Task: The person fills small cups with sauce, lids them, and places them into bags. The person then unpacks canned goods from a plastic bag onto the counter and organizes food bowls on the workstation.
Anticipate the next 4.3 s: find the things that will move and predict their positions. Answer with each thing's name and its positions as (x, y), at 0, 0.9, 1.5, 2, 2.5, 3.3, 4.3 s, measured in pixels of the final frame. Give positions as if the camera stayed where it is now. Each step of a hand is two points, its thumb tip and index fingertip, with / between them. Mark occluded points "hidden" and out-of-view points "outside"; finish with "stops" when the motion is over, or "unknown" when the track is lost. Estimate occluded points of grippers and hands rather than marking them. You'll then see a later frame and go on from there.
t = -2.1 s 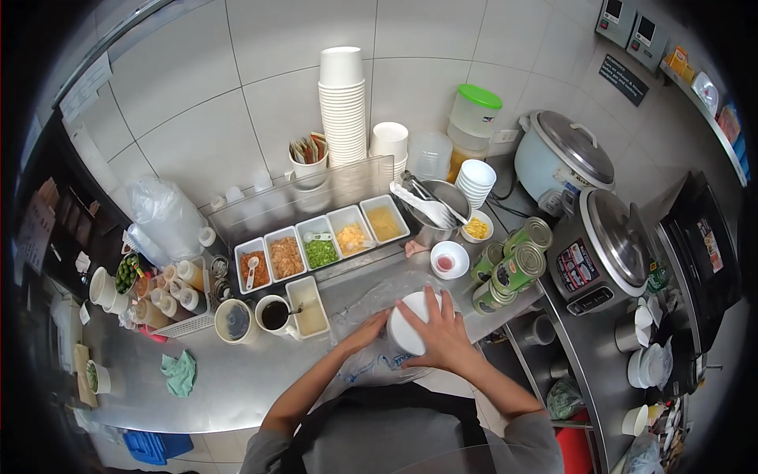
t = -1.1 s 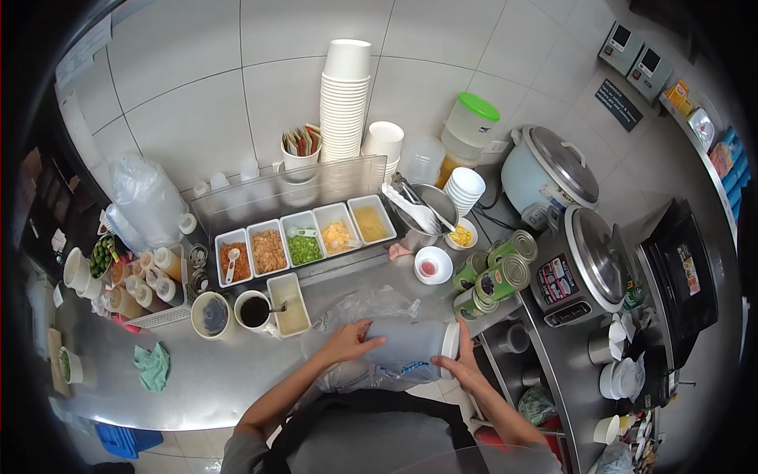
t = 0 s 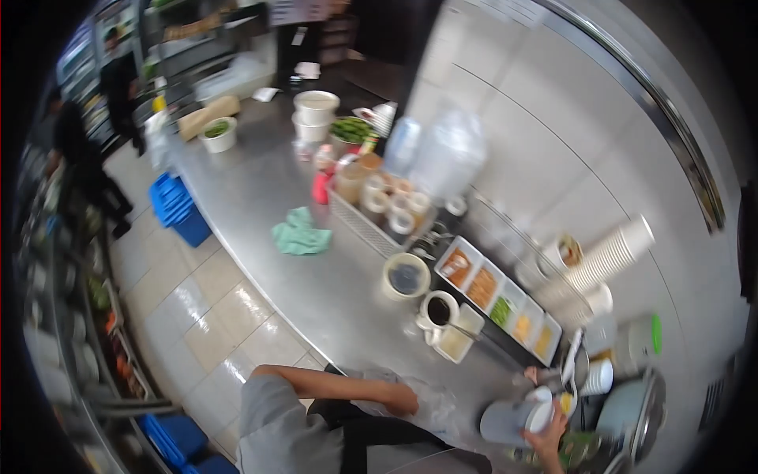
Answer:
clear plastic bag with blue print: (429, 409) (315, 370) (186, 215) (160, 156) (118, 167) (111, 146) (112, 128)
left hand: (400, 414)/(404, 412) (283, 346)/(288, 333) (163, 276)/(157, 251) (150, 192)/(142, 182) (109, 165)/(111, 154) (111, 147)/(114, 139) (110, 134)/(112, 129)
right hand: (522, 436)/(557, 403) (329, 388)/(325, 384) (185, 211)/(182, 208) (153, 171)/(159, 173) (128, 175)/(127, 178) (119, 138)/(119, 136) (116, 127)/(116, 123)

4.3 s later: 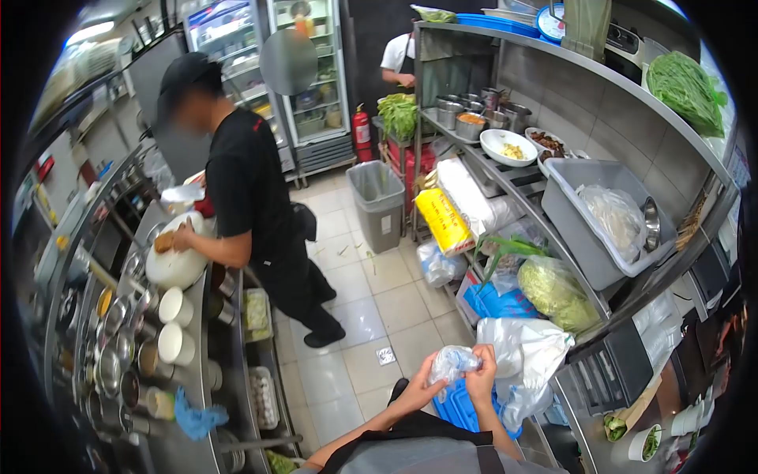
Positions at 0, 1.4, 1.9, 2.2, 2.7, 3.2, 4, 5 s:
left hand: (444, 378)/(438, 352) (431, 349)/(437, 353) (424, 409)/(426, 412) (416, 453)/(418, 452) outside outside unknown
right hand: (465, 362)/(469, 355) (387, 374)/(388, 380) (307, 431)/(308, 431) (334, 447)/(336, 446) outside outside outside outside

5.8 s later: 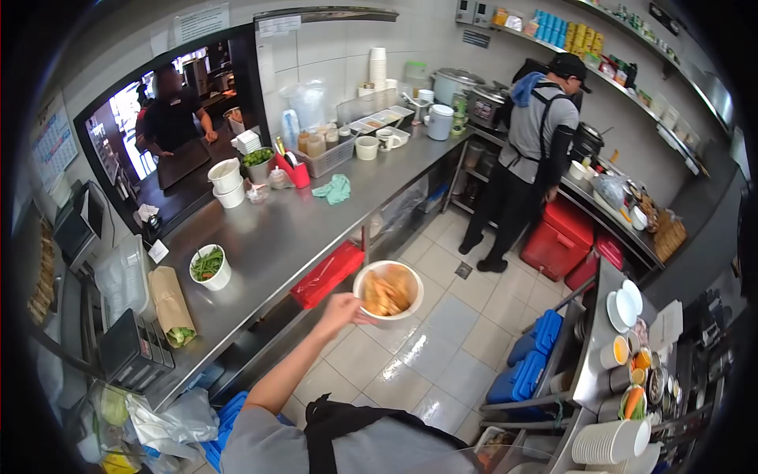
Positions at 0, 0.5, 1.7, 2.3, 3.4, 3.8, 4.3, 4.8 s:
paper bowl of fried food: (387, 292) (301, 222) (305, 203) (305, 203) (291, 193) (286, 188) (281, 184) (281, 184)
paper bowl of green beans: (210, 267) (210, 267) (210, 267) (210, 267) (210, 267) (210, 267) (210, 267) (228, 251)
green cleaning cloth: (333, 188) (333, 188) (324, 192) (314, 191) (324, 218) stops
left hand: (361, 301)/(366, 307) (294, 236)/(298, 241) (290, 200)/(290, 202) (283, 195)/(280, 201) (282, 206)/(282, 209) (282, 201)/(283, 204) (217, 265)/(221, 272) (231, 265)/(237, 265)
right hand: (457, 420)/(456, 419) (445, 363)/(443, 365) (320, 183)/(320, 178) (304, 172)/(300, 174) (302, 178)/(302, 176) (306, 188)/(307, 185) (312, 196)/(311, 194) (314, 198)/(313, 196)

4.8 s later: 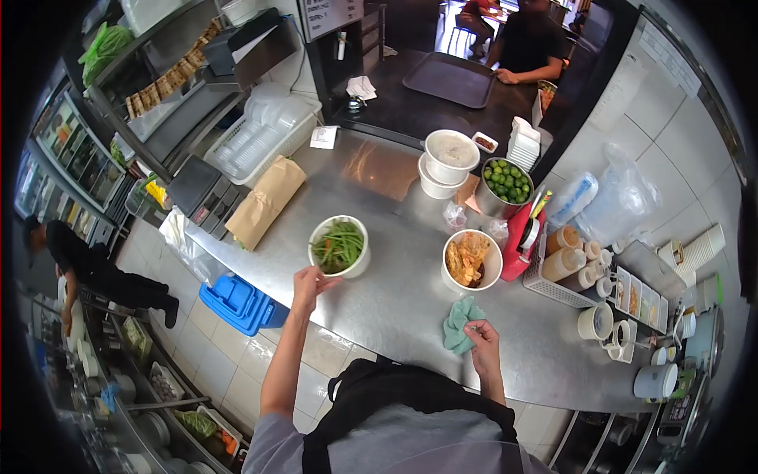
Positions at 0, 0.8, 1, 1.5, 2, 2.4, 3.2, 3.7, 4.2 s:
paper bowl of green beans: (339, 246) (379, 260) (385, 256) stops
squeeze bottle of dark sauce: (598, 290) (598, 290) (598, 290) (603, 289) (599, 279) (588, 257) (423, 265) (511, 304) (593, 273)
left hand: (317, 268)/(321, 275) (359, 276)/(365, 282) (351, 272)/(357, 278) (345, 263)/(348, 266) (345, 263)/(345, 264) (346, 264)/(347, 265) (350, 267)/(350, 266) (418, 332)/(425, 326) (457, 319)/(461, 315)
right hand: (466, 329)/(468, 326) (562, 288)/(576, 286) (565, 272)/(577, 270) (590, 287)/(605, 286) (588, 277)/(608, 279) (584, 248)/(605, 233) (413, 287)/(426, 267) (494, 298)/(526, 280) (582, 275)/(607, 273)

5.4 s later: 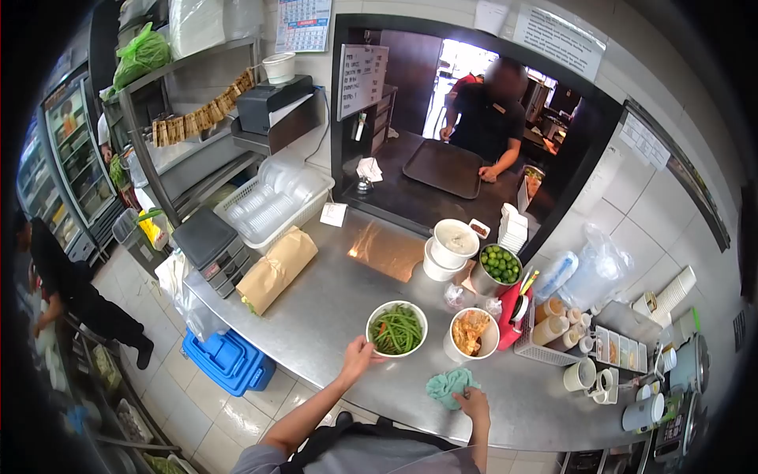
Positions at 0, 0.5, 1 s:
paper bowl of green beans: (396, 331) (390, 332) (370, 348)
left hand: (369, 341)/(371, 345) (360, 337)/(361, 340) (351, 329)/(348, 329)
right hand: (453, 394)/(464, 399) (454, 394)/(460, 394) (445, 372)/(445, 370)

